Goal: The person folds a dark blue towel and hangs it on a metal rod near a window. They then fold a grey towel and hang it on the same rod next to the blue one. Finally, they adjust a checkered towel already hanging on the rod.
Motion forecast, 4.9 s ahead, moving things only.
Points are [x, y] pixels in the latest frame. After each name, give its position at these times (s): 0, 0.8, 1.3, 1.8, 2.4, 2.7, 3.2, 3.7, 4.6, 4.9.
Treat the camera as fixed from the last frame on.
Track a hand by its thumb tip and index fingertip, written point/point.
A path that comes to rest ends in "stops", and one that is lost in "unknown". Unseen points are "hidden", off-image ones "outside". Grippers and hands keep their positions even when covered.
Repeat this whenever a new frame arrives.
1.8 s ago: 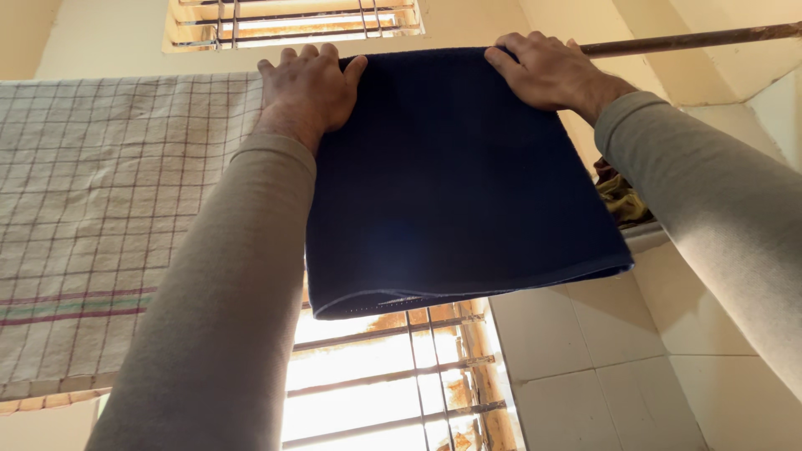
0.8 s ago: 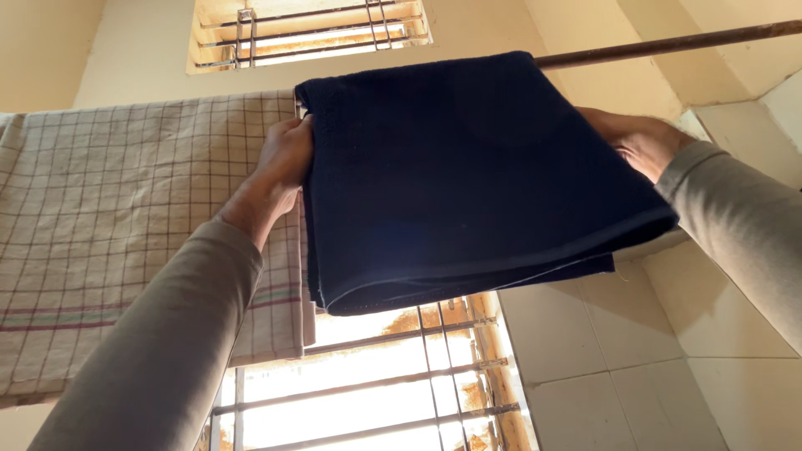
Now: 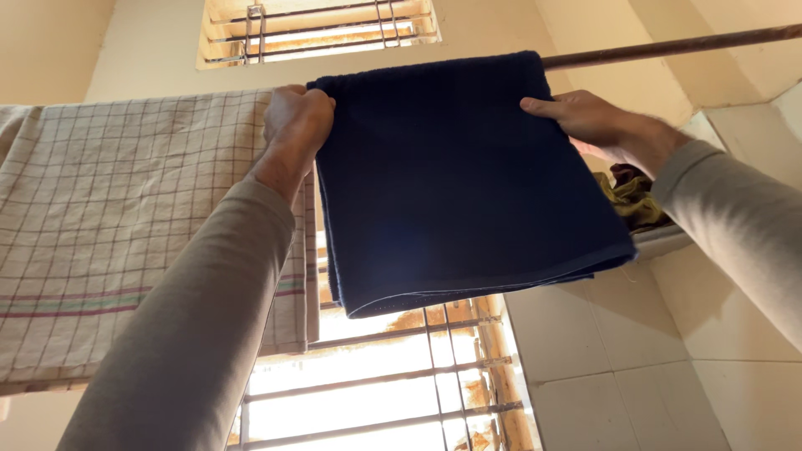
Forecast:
dark blue towel: [459, 182] [451, 191] [456, 200] [468, 200] [523, 178] stops
left hand: [331, 95]/[315, 102] [377, 169]/[303, 96] [380, 263]/[389, 233] [387, 303]/[404, 296] [600, 394]/[598, 342] [643, 292]/[642, 286] [715, 275]/[664, 238] outside outside outside
right hand: [523, 99]/[534, 110] [517, 167]/[508, 128] [570, 238]/[554, 231] [650, 288]/[631, 290] [730, 254]/[683, 235] outside/[794, 201] outside outside unknown

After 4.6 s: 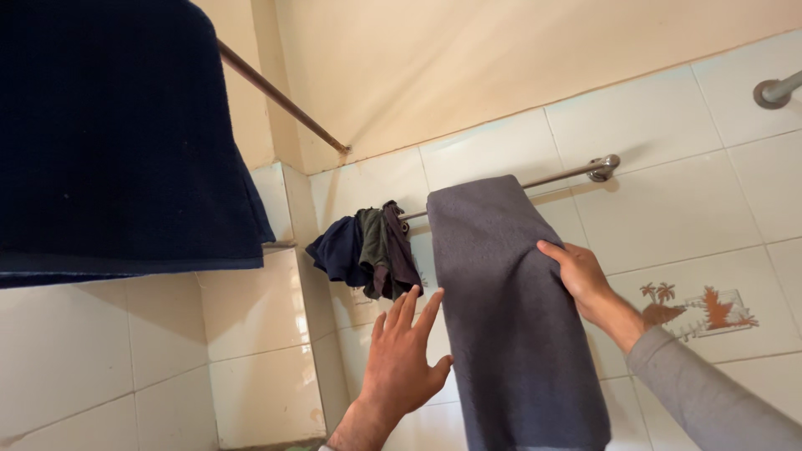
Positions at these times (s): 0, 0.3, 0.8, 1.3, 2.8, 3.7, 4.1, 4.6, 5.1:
grey towel: [516, 319] [538, 330] [553, 424] outside outside hidden outside hidden hidden
left hand: [449, 360]/[438, 289] [454, 396]/[436, 321] [494, 448]/[504, 445] outside outside unknown
right hand: [542, 244]/[532, 253] [572, 267]/[560, 278] outside outside outside unknown

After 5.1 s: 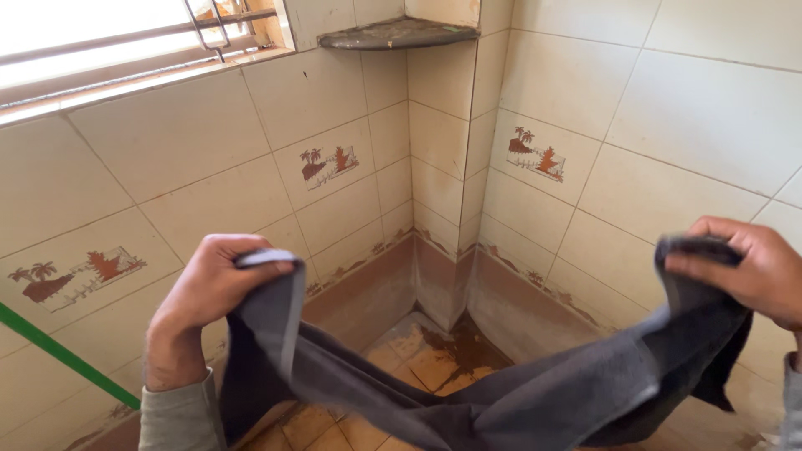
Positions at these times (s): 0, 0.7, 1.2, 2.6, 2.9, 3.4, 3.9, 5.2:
grey towel: [482, 407] [484, 399] [470, 354] [474, 383] [477, 374] [484, 381] [483, 387] [395, 329]
left hand: [277, 257]/[278, 261] [320, 228]/[329, 254] [459, 263]/[464, 250] [467, 279]/[471, 263] [480, 291]/[475, 261] [490, 289]/[494, 271] [470, 276]/[477, 265] [305, 173]/[312, 162]
right hand: [685, 268]/[684, 261] [632, 231]/[620, 233] [477, 264]/[469, 260] [483, 274]/[477, 266] [488, 280]/[473, 267] [498, 281]/[491, 268] [481, 293]/[484, 285] [456, 355]/[448, 347]

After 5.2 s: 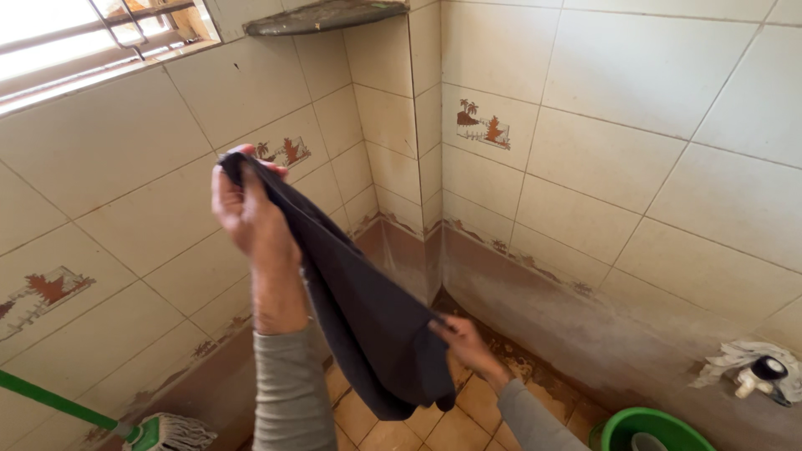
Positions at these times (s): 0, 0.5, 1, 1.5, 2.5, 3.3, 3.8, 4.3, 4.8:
grey towel: [363, 307] [350, 315] [338, 333] [369, 296] [416, 286] [385, 296] [407, 264] [435, 319] [446, 332]
left hand: [247, 161]/[253, 149] [166, 164]/[169, 155] [124, 156]/[128, 147] [188, 174]/[197, 173] [206, 218]/[206, 215] [186, 215]/[191, 211] [156, 237]/[158, 229] [388, 200]/[396, 196] [437, 204]/[440, 195]
right hand: [430, 326]/[422, 320] [477, 365]/[473, 363] [482, 375]/[488, 363] [582, 235]/[575, 229] [632, 191]/[634, 183] [586, 223]/[580, 218] [661, 186]/[649, 182] [446, 185]/[439, 192] [458, 189]/[446, 190]

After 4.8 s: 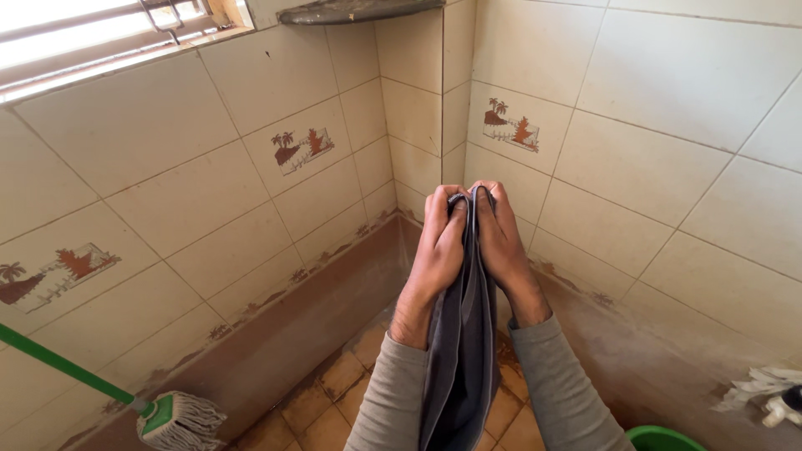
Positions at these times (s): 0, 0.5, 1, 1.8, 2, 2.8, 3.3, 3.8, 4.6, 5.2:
grey towel: [461, 338] [478, 346] [490, 353] [492, 317] [492, 322] [494, 311] [499, 320] [496, 312] [476, 312] [429, 315]
left hand: [460, 205]/[463, 196] [489, 227]/[464, 209] [479, 288]/[468, 240] [437, 299]/[427, 285] [427, 290]/[426, 283] [445, 294]/[431, 268] [488, 323]/[481, 306] [425, 300]/[406, 317] [369, 295]/[378, 282] [341, 244]/[348, 230]
right hand: [483, 191]/[469, 190] [503, 200]/[475, 204] [513, 211]/[487, 208] [567, 213]/[546, 206] [577, 213]/[555, 207] [570, 216]/[551, 208] [574, 219]/[558, 211] [587, 218]/[569, 210] [549, 249]/[554, 200] [531, 268]/[537, 260]

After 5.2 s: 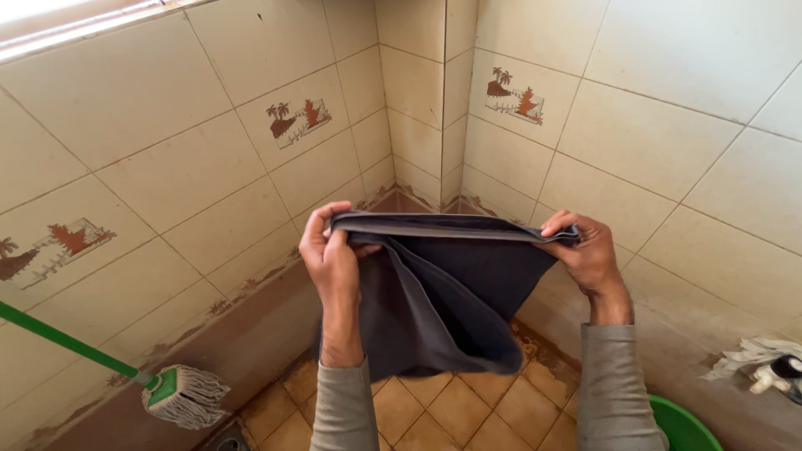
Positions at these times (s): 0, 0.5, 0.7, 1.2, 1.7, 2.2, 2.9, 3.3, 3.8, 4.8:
grey towel: [432, 291] [378, 257] [374, 256] [378, 254] [364, 241] [370, 247] [365, 243] [371, 250] [382, 269] [377, 253]
left hand: [343, 219]/[350, 204] [278, 134]/[281, 114] [262, 116]/[258, 92] [253, 118]/[251, 91] [249, 113]/[248, 85] [242, 122]/[239, 100] [253, 136]/[249, 114] [247, 141]/[243, 120] [273, 166]/[279, 147] [276, 120]/[273, 106]
right hand: [536, 243]/[542, 235] [475, 293]/[477, 265] [426, 316]/[422, 288] [394, 343]/[408, 330] [392, 349]/[391, 336] [375, 349]/[374, 326] [364, 368]/[373, 313] [378, 323]/[384, 303] [492, 228]/[488, 220] [417, 297]/[414, 285]

